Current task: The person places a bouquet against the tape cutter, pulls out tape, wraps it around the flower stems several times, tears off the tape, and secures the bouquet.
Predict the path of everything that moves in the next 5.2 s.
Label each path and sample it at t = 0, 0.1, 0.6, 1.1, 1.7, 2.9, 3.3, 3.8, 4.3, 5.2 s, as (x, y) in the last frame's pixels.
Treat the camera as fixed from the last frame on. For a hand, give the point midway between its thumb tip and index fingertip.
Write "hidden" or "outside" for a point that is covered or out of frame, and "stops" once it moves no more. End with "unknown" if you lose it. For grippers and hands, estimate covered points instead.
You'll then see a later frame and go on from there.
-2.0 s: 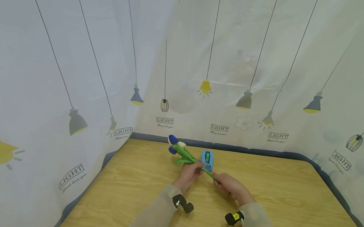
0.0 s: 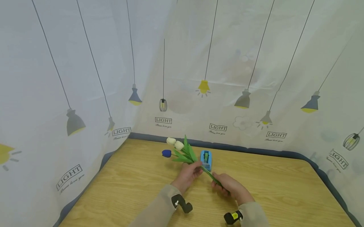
blue and white tulip bouquet: (193, 161) (192, 160) (193, 159) (192, 161) (192, 162) (193, 165) (194, 165) (195, 159) (198, 146) (196, 148)
left hand: (201, 160) (201, 160) (200, 158) (201, 158) (201, 158) (201, 163) (200, 163) (203, 156) (206, 147) (204, 144)
right hand: (212, 176) (212, 176) (214, 173) (215, 172) (216, 172) (206, 167) (207, 167) (211, 165) (212, 158) (208, 162)

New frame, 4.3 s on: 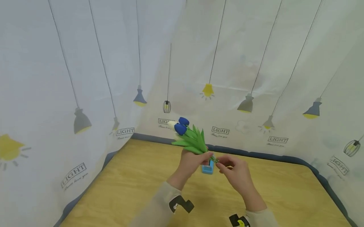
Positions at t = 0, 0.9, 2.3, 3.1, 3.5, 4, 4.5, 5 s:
blue and white tulip bouquet: (201, 148) (200, 149) (208, 147) (206, 147) (203, 149) (190, 160) (190, 164) (186, 166)
left hand: (209, 149) (208, 146) (209, 149) (208, 148) (206, 152) (190, 163) (187, 169) (183, 171)
right hand: (215, 160) (212, 164) (213, 159) (212, 165) (209, 166) (211, 172) stops

